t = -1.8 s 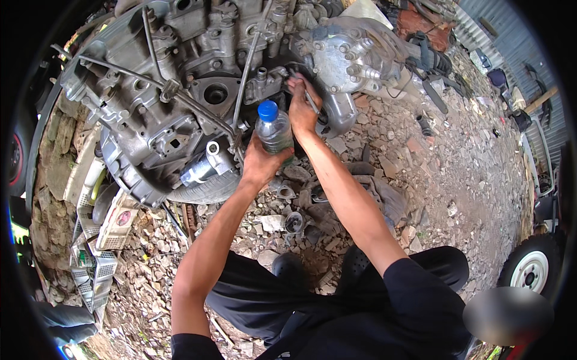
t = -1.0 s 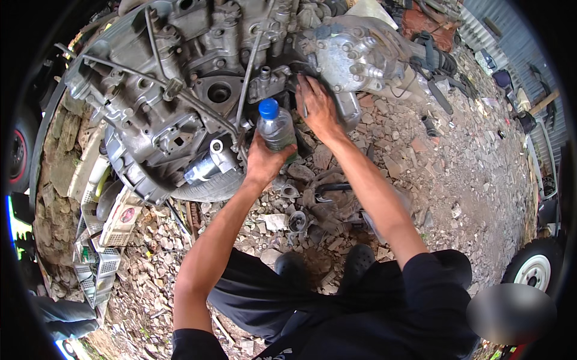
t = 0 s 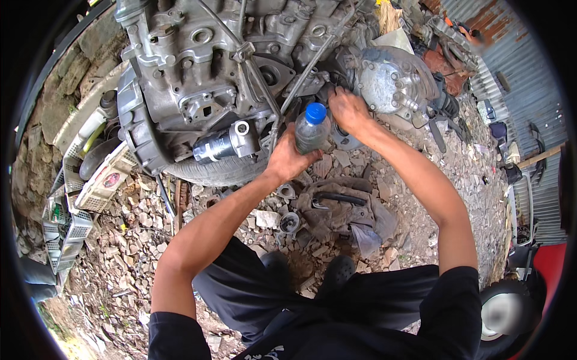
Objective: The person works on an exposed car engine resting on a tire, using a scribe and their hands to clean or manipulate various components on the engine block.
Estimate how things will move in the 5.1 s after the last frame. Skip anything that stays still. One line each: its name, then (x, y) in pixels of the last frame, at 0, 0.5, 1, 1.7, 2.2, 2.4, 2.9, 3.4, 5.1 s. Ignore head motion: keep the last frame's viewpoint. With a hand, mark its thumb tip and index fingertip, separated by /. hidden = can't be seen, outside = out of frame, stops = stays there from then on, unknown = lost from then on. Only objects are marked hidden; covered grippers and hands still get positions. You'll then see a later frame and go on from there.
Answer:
clear plastic bottle with blue cap: (312, 131) (313, 128) (312, 130) (304, 111) (294, 119) (297, 120) (293, 125) (287, 125) (304, 124)
thin metal scribe: (339, 107) (346, 106) (334, 107) (328, 112) (328, 104) (331, 101) (328, 108) (325, 109) hidden
left hand: (320, 154)/(300, 128) (320, 152)/(299, 126) (322, 152)/(302, 125) (316, 136)/(291, 116) (313, 144)/(291, 119) (312, 145)/(291, 120) (309, 145)/(288, 123) (307, 145)/(285, 123) (318, 149)/(296, 124)
right hand: (339, 104)/(334, 94) (338, 98)/(335, 93) (330, 101)/(333, 88) (331, 100)/(332, 91) (329, 97)/(330, 88) (329, 92)/(329, 84) (328, 96)/(331, 82) (325, 96)/(319, 88) (341, 113)/(332, 101)

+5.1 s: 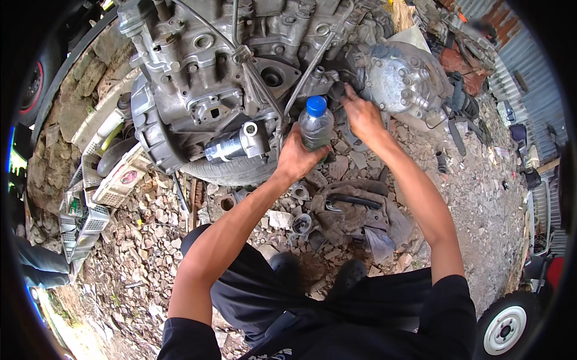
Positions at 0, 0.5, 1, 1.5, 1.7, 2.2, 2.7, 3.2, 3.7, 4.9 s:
thin metal scribe: hidden hidden (349, 111) (352, 114) (352, 112) (355, 110) (359, 128) (371, 134) (367, 125) (345, 120)
right hand: (354, 113)/(345, 101) (358, 118)/(348, 104) (352, 111)/(345, 98) (355, 117)/(346, 103) (355, 116)/(347, 102) (349, 107)/(343, 96) (348, 119)/(353, 120) (378, 116)/(355, 120) (356, 114)/(354, 107) (347, 114)/(347, 102)

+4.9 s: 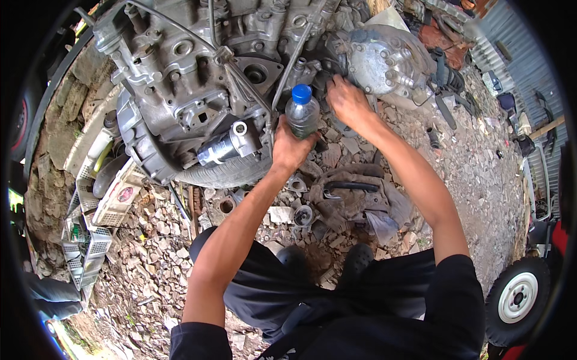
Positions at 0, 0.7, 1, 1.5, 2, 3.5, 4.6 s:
thin metal scribe: (332, 107) (333, 104) (331, 98) (338, 96) (344, 92) (338, 97) hidden
right hand: (333, 100)/(331, 89) (332, 96)/(333, 89) (328, 91)/(330, 84) (331, 86)/(330, 77) (333, 83)/(333, 73) (331, 83)/(325, 75) (335, 102)/(331, 93)

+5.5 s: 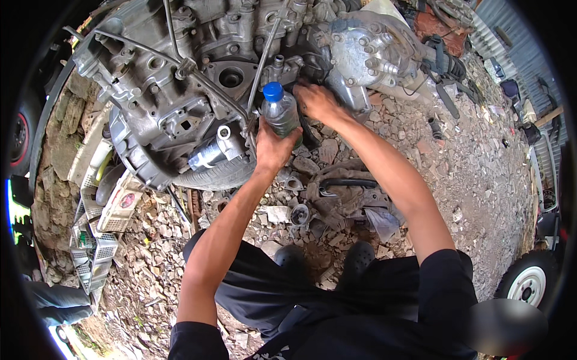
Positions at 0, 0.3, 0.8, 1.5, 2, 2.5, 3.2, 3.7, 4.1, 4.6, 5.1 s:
clear plastic bottle with blue cap: (280, 112) (284, 109) (318, 137) (315, 123) (309, 125) (301, 127) (300, 146) (289, 151) (280, 159) (303, 155) (311, 153)
thin metal scribe: hidden hidden (360, 142) (375, 168) (374, 172) (367, 171) (331, 112) (299, 105) (308, 101) (304, 104) (299, 104)
left hand: (301, 133)/(271, 115) (304, 128)/(276, 111) (337, 142)/(314, 134) (331, 111)/(318, 117) (327, 110)/(319, 119) (318, 112)/(311, 123) (309, 167)/(287, 136) (295, 178)/(276, 136) (289, 186)/(275, 139) (308, 184)/(288, 142) (318, 174)/(293, 141)
right hand: (304, 111)/(297, 92) (305, 99)/(300, 88) (360, 149)/(356, 145) (372, 173)/(367, 165) (373, 177)/(366, 169) (360, 172)/(357, 167) (323, 102)/(317, 99) (293, 94)/(294, 92) (300, 100)/(297, 92) (293, 99)/(290, 95) (293, 97)/(289, 92)

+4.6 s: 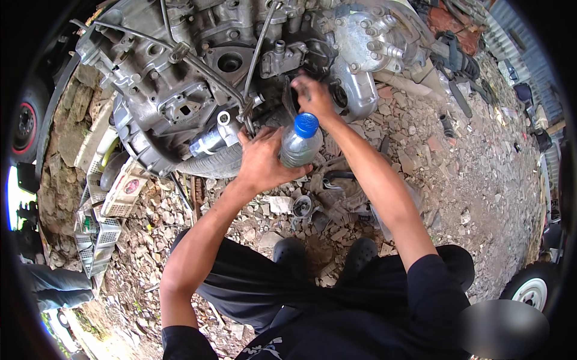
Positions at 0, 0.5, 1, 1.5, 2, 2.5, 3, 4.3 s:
clear plastic bottle with blue cap: (300, 143) (309, 141) (308, 123) (302, 111) (293, 104) (297, 114) (290, 107) (293, 112)
thin metal scribe: (305, 92) (300, 92) (313, 86) (317, 75) (310, 81) (310, 89) (311, 82) (308, 86)
left hand: (304, 173)/(285, 129) (316, 164)/(290, 129) (315, 144)/(295, 113) (305, 135)/(288, 104) (305, 126)/(277, 100) (301, 132)/(282, 92) (300, 121)/(271, 82) (299, 125)/(273, 82)
right hand: (293, 87)/(290, 83) (294, 84)/(290, 80) (304, 81)/(305, 73) (307, 73)/(308, 69) (303, 74)/(305, 67) stops

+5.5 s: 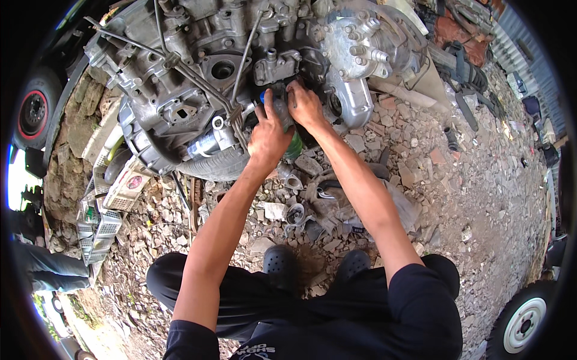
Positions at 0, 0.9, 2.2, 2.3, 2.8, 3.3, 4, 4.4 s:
clear plastic bottle with blue cap: (284, 121) (283, 120) (286, 119) (285, 121) (285, 120) (285, 118) (289, 126) (296, 126)
thin metal scribe: (293, 98) (301, 99) (303, 95) (298, 101) (301, 100) (303, 93) (320, 96) hidden
left hand: (294, 131)/(265, 91) (294, 131)/(265, 91) (296, 132)/(267, 91) (297, 131)/(267, 90) (296, 130)/(265, 92) (296, 130)/(266, 91) (300, 136)/(278, 92) (302, 139)/(284, 92)
right hand: (291, 91)/(290, 87) (300, 87)/(298, 86) (298, 91)/(296, 90) (294, 93)/(292, 91) (295, 92)/(292, 89) (295, 89)/(294, 86) (325, 95)/(315, 88) (319, 87)/(314, 86)

